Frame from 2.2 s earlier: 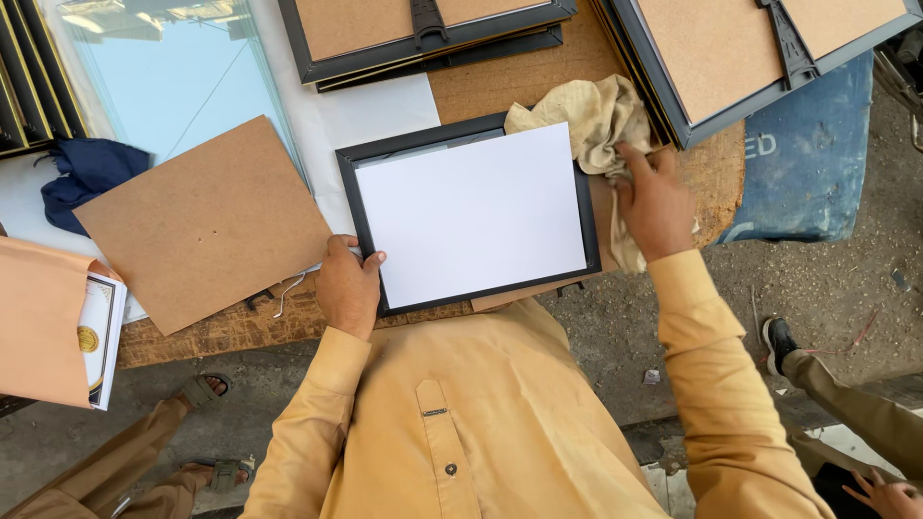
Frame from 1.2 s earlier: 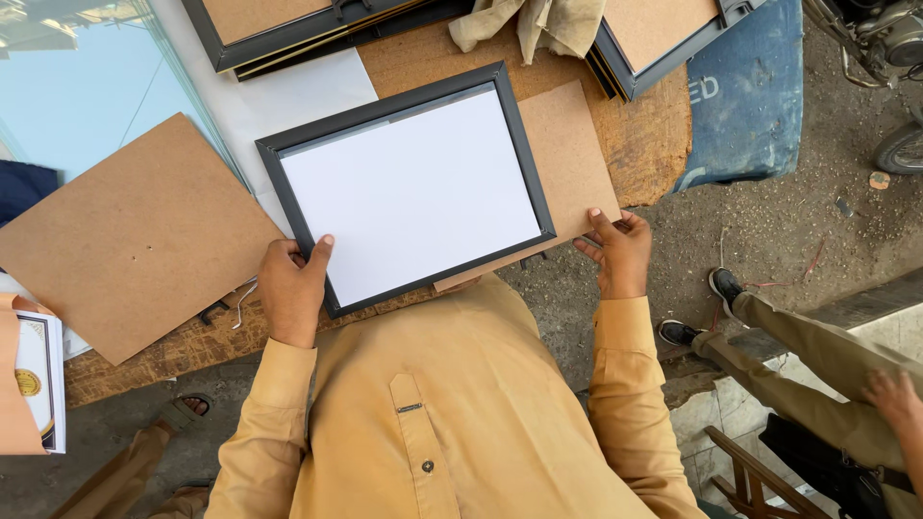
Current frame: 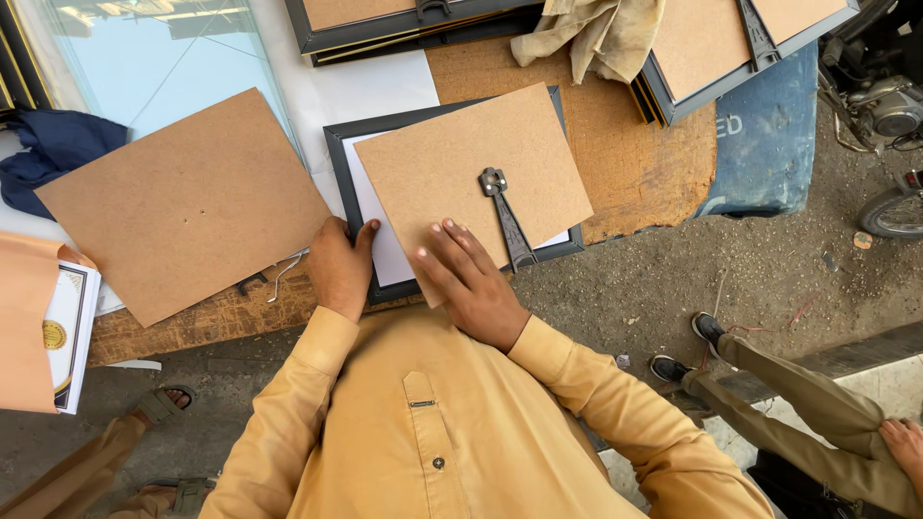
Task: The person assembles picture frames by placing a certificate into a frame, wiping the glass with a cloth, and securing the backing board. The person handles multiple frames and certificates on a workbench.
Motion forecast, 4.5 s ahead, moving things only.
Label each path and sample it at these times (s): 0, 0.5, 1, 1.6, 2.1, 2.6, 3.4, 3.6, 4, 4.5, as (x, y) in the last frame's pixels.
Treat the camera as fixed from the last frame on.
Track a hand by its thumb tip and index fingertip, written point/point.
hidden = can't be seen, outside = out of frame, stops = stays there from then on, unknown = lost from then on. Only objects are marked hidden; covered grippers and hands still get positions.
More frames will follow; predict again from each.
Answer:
black picture frame: (453, 195) (454, 196) (454, 194) (464, 202) (649, 224) (734, 166) (723, 165) stops
white paper sheet: (378, 238) (370, 145) hidden hidden hidden hidden hidden hidden hidden hidden
backing board with black stand: (473, 187) (453, 193) (455, 193) (466, 201) (656, 221) (742, 163) (725, 163) stops
left hand: (373, 224)/(350, 242) (371, 228)/(353, 246) (369, 216)/(350, 243) (375, 218)/(354, 234) (569, 255)/(555, 265) (666, 198)/(651, 225) (454, 219)/(458, 226) (264, 267)/(280, 270) outside outside
right hand: (444, 283)/(420, 253) (517, 217)/(537, 176) (533, 222)/(553, 189) (572, 201)/(572, 195) (760, 222)/(763, 211) (833, 137)/(842, 118) (764, 119)/(775, 99) (617, 114)/(613, 102) (297, 174)/(291, 157) (245, 211)/(245, 196)

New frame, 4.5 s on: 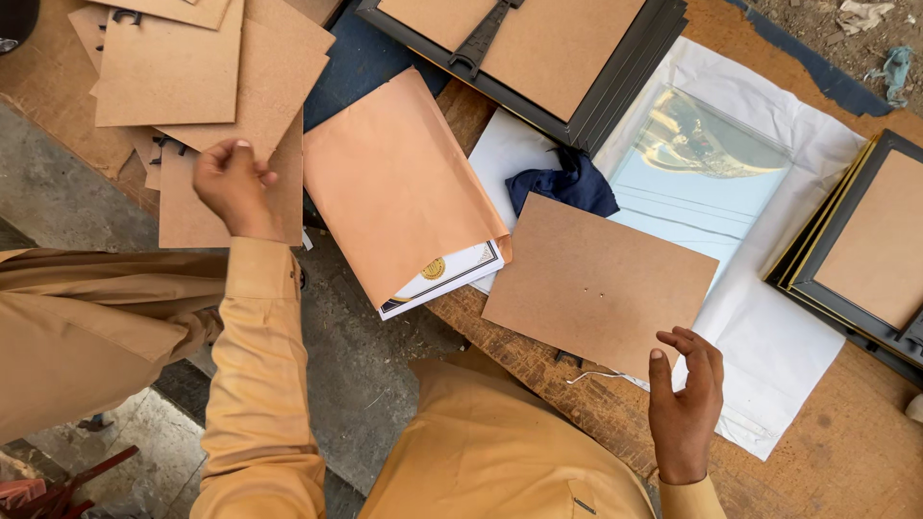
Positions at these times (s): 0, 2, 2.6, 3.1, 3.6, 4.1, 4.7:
plain brown backing board: (598, 288) (598, 288) (598, 288) (545, 257) (580, 298) (331, 164) (340, 147)
black picture frame: hidden (492, 53) (799, 481) (807, 483) stops
clear glass pane: (695, 176) (695, 176) (695, 176) (695, 176) (695, 176) (637, 248) (641, 246)
left hand: (244, 137)/(237, 139) (503, 64)/outside (685, 480)/(704, 466) (519, 270)/(467, 231) (497, 284)/(477, 266) (258, 221)/(259, 214) (324, 214)/(280, 195)
right hand: (655, 350)/(660, 339) (792, 439)/(777, 422) outside (828, 492)/(857, 486) (665, 382)/(687, 362) (661, 287)/(709, 293) (695, 286)/(700, 289)

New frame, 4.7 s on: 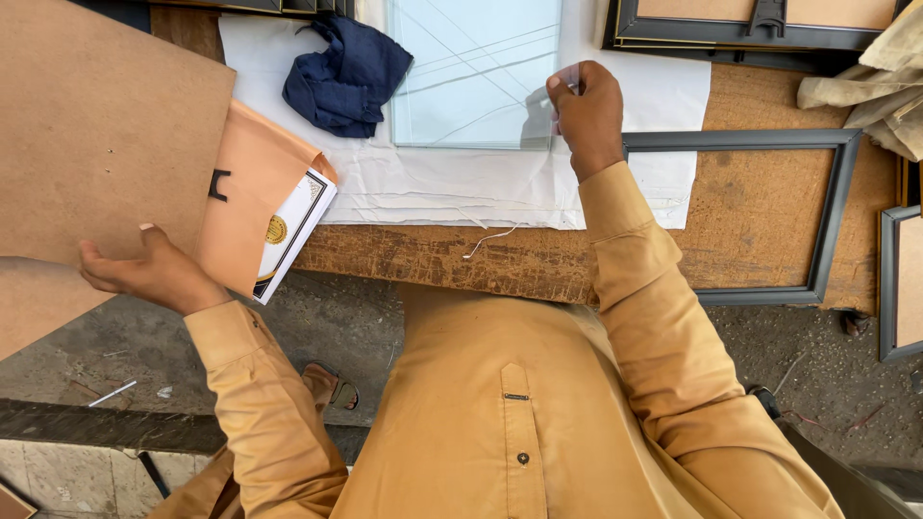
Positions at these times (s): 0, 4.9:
plain brown backing board: (94, 144) (177, 237)
clear glass pane: (479, 69) (519, 263)
left hand: (135, 225)/(62, 233) (430, 328)/(424, 283)
right hand: (549, 80)/(558, 81) (523, 184)/(534, 178)

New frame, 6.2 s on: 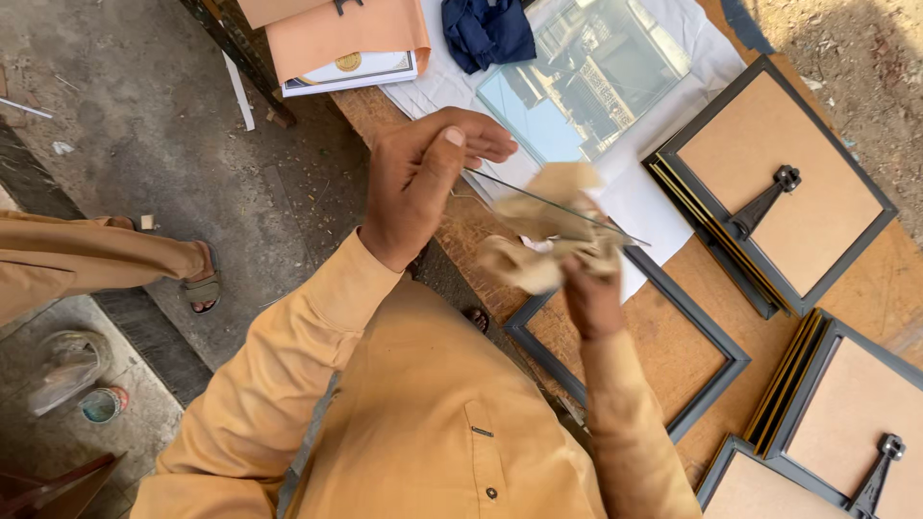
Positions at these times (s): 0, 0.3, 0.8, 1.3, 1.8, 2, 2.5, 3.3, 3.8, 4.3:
beige cloth: (555, 228) (604, 237) (482, 193) (560, 243) (464, 260) (471, 143) (661, 426) (642, 435) (639, 430) (852, 494)
black picture frame: (629, 340) (629, 340) (629, 340) (629, 340) (629, 340) (629, 340) (629, 340) (646, 350) stops
clear glass pane: (548, 205) (519, 185) (442, 208) (530, 228) (572, 200) (620, 216) (707, 351) (670, 357) (635, 351) (680, 353)
left hand: (447, 127)/(490, 138) (473, 130)/(440, 69) (573, 227)/(573, 203) (407, 149)/(431, 94) (345, 186)/(380, 127) (349, 180)/(392, 122) (513, 215)/(527, 212) (547, 288)/(539, 267) (546, 293)/(538, 267) (539, 288)/(539, 265)
right hand: (576, 249)/(587, 219) (601, 235)/(617, 224) (563, 272)/(572, 270) (565, 263)/(570, 243) (434, 288)/(452, 240) (438, 225)/(445, 183) (702, 423)/(707, 409) (675, 414)/(674, 407) (669, 409)/(670, 409) (826, 456)/(892, 493)

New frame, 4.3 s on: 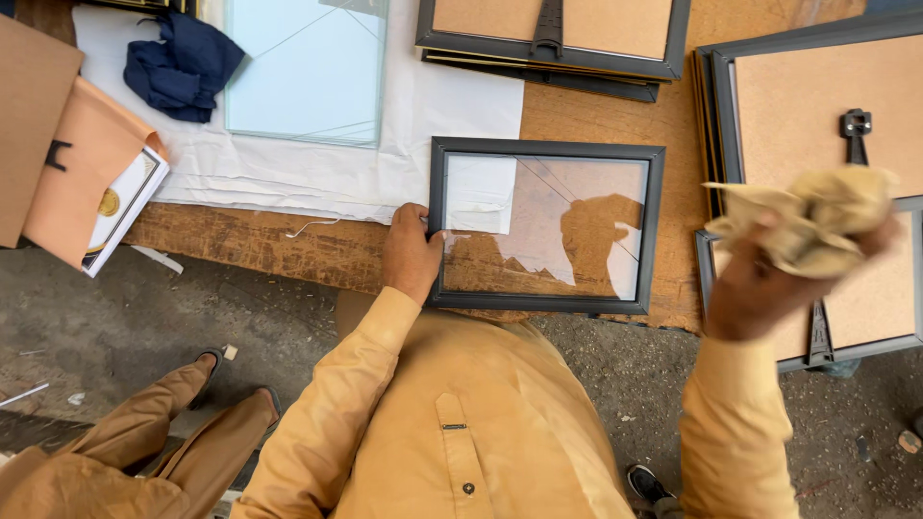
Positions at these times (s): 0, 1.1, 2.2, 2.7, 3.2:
beige cloth: (808, 219) (648, 146) (648, 146) (648, 146) hidden
black picture frame: (545, 226) (510, 227) stops
clear glass pane: (544, 226) (480, 228) stops
single certificate sheet: hidden hidden (145, 207) (377, 190) (560, 156)
stack of certificates: (124, 208) (139, 178) (81, 278) (166, 235) (194, 223)
left hand: (441, 233)/(424, 215) (137, 208)/(121, 185) (197, 234)/(184, 235) (240, 347)/(225, 343) (174, 268)/(178, 261)
right hand: (764, 200)/(845, 189) (290, 204)/(290, 187) (329, 255)/(326, 220) (484, 197)/(483, 202) (643, 248)/(652, 229)

